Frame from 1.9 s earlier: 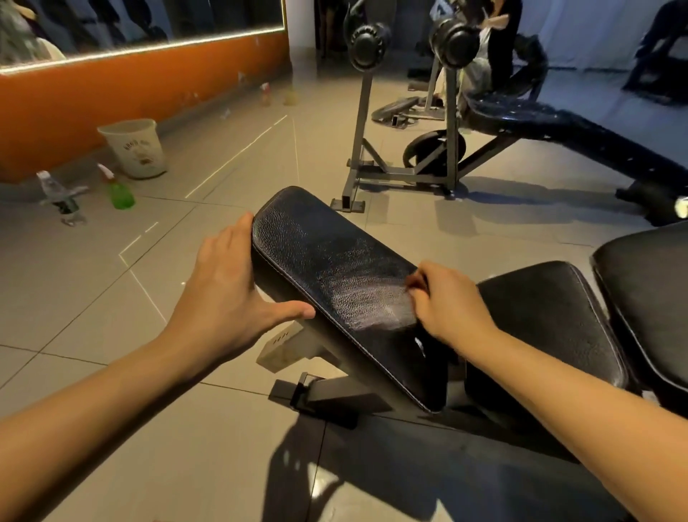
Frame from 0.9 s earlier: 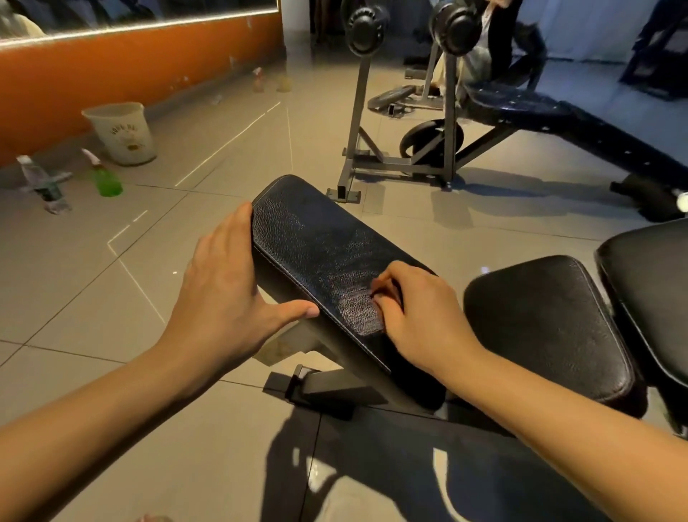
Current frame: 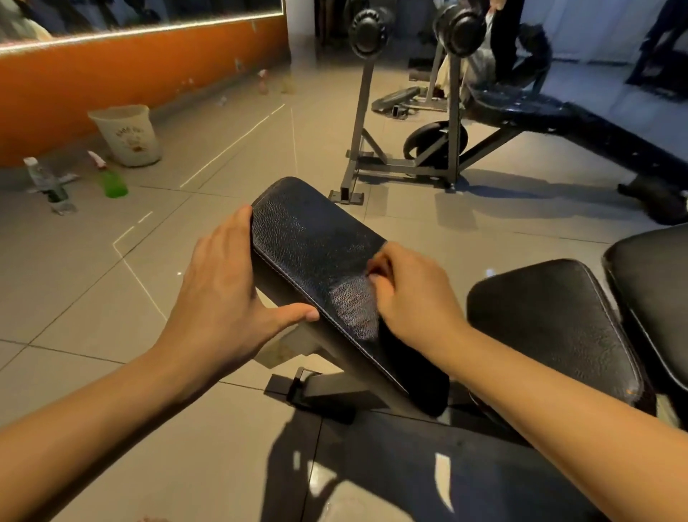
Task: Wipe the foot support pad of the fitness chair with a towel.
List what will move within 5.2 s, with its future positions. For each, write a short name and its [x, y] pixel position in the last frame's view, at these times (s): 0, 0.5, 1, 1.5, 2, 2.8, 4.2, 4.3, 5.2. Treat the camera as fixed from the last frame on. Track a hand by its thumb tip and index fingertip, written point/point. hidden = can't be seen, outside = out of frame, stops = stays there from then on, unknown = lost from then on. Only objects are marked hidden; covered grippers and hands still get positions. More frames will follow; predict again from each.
red and black towel: [380, 282] [377, 284] [384, 297] [405, 310] [424, 291] [416, 337] [444, 308] [431, 322] [422, 316]
right hand: [373, 276]/[372, 270] [370, 270]/[370, 269] [373, 280]/[376, 277] [395, 294]/[396, 287] [410, 286]/[412, 282] [408, 320]/[409, 313] [439, 289]/[439, 282] [419, 313]/[420, 307] [417, 301]/[417, 300]

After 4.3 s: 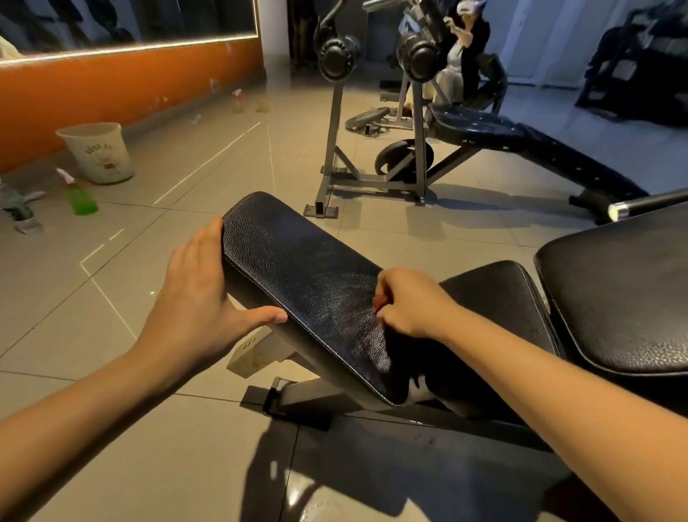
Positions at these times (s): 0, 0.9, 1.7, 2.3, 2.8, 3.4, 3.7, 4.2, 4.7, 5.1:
red and black towel: [391, 319] [383, 314] [392, 302] [336, 318] [316, 298] [357, 295] [349, 307] [341, 295] [302, 267] [288, 274]
right hand: [381, 311]/[380, 306] [379, 300]/[379, 299] [388, 289]/[384, 287] [320, 281]/[320, 279] [297, 270]/[294, 269] [346, 259]/[348, 260] [339, 269]/[340, 267] [330, 253]/[332, 255] [292, 220]/[294, 222] [272, 227]/[275, 225]

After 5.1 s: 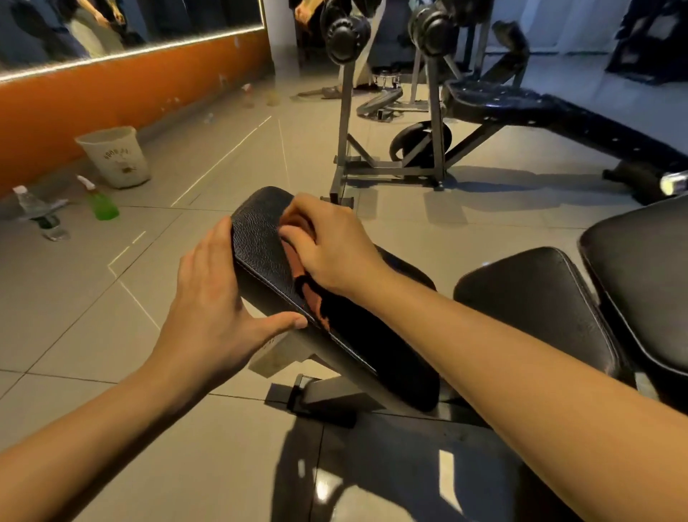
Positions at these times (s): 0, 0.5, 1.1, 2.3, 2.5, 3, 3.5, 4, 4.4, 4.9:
red and black towel: [304, 276] [315, 307] [319, 296] [405, 306] [405, 300] [421, 300] [391, 335] [360, 319] [316, 276] [302, 255]
right hand: [284, 226]/[288, 223] [300, 259]/[305, 254] [306, 268]/[309, 260] [401, 265]/[412, 273] [390, 280]/[403, 277] [434, 308]/[430, 306] [398, 338]/[401, 340] [359, 310]/[360, 304] [315, 275]/[314, 267] [305, 252]/[306, 245]

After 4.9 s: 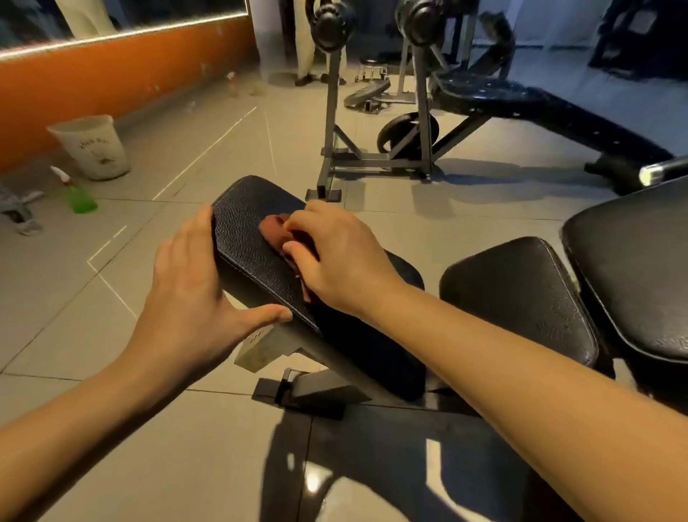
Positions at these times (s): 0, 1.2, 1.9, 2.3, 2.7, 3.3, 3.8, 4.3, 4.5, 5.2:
red and black towel: [286, 245] [334, 241] [392, 290] [244, 226] [407, 350] [414, 363] [418, 352] [374, 333] [350, 329] [247, 263]
left hand: [295, 314]/[220, 204] [294, 315]/[218, 204] [294, 313]/[218, 204] [292, 309]/[216, 203] [291, 311]/[217, 202] [290, 312]/[216, 204] [279, 303]/[215, 203] [276, 297]/[217, 203] [277, 298]/[216, 204] [254, 287]/[211, 203]
right hand: [289, 242]/[290, 235] [334, 229]/[337, 229] [390, 282]/[396, 280] [238, 217]/[244, 210] [395, 301]/[404, 299] [405, 313]/[417, 317] [413, 329]/[420, 336] [374, 322]/[375, 326] [353, 301]/[355, 311] [240, 264]/[251, 256]

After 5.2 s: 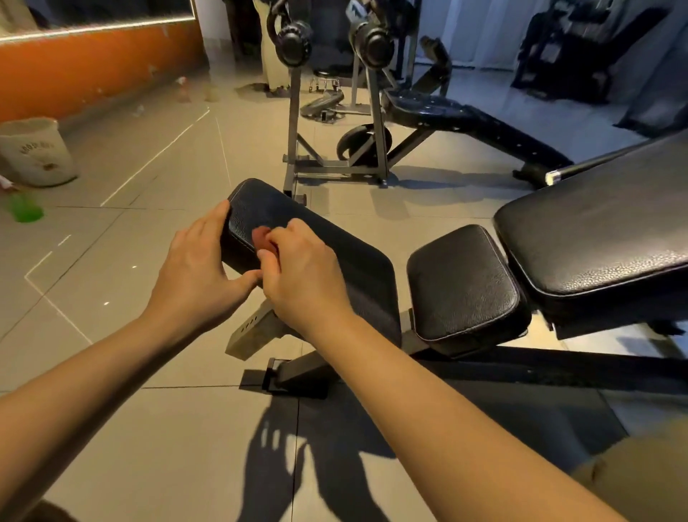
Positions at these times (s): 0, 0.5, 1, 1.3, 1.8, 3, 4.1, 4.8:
red and black towel: [267, 245] [282, 258] [290, 261] [403, 355] [340, 297] [342, 318] [267, 275] [230, 247]
left hand: [266, 268]/[228, 200] [253, 269]/[228, 202] [249, 267]/[227, 201] [252, 262]/[229, 200] [243, 264]/[231, 198] [333, 295]/[316, 287] [247, 248]/[235, 244] [212, 214]/[206, 212]
right hand: [263, 245]/[268, 240] [284, 263]/[287, 257] [290, 263]/[292, 256] [405, 346]/[405, 353] [340, 293]/[340, 300] [345, 305]/[335, 273] [266, 269]/[277, 246] [237, 222]/[240, 227]

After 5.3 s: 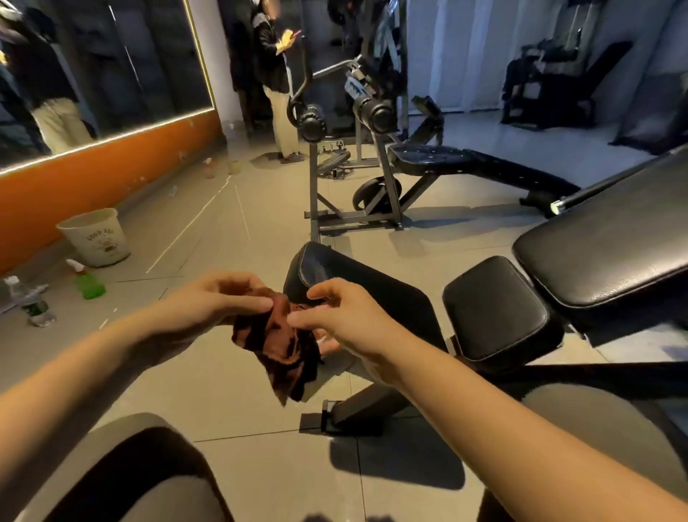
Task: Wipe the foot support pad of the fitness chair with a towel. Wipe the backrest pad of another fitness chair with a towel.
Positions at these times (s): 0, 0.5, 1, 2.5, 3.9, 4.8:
red and black towel: [279, 340] [268, 360] [268, 302] [294, 247] [319, 259] [311, 251]
left hand: [277, 307]/[273, 311] [273, 322]/[258, 329] [275, 279]/[265, 286] [301, 239]/[316, 231] [325, 256]/[330, 250] [318, 248]/[321, 244]
right hand: [288, 322]/[302, 294] [286, 343]/[292, 346] [277, 294]/[273, 293] [281, 256]/[315, 279] [309, 239]/[323, 290] [307, 241]/[311, 261]

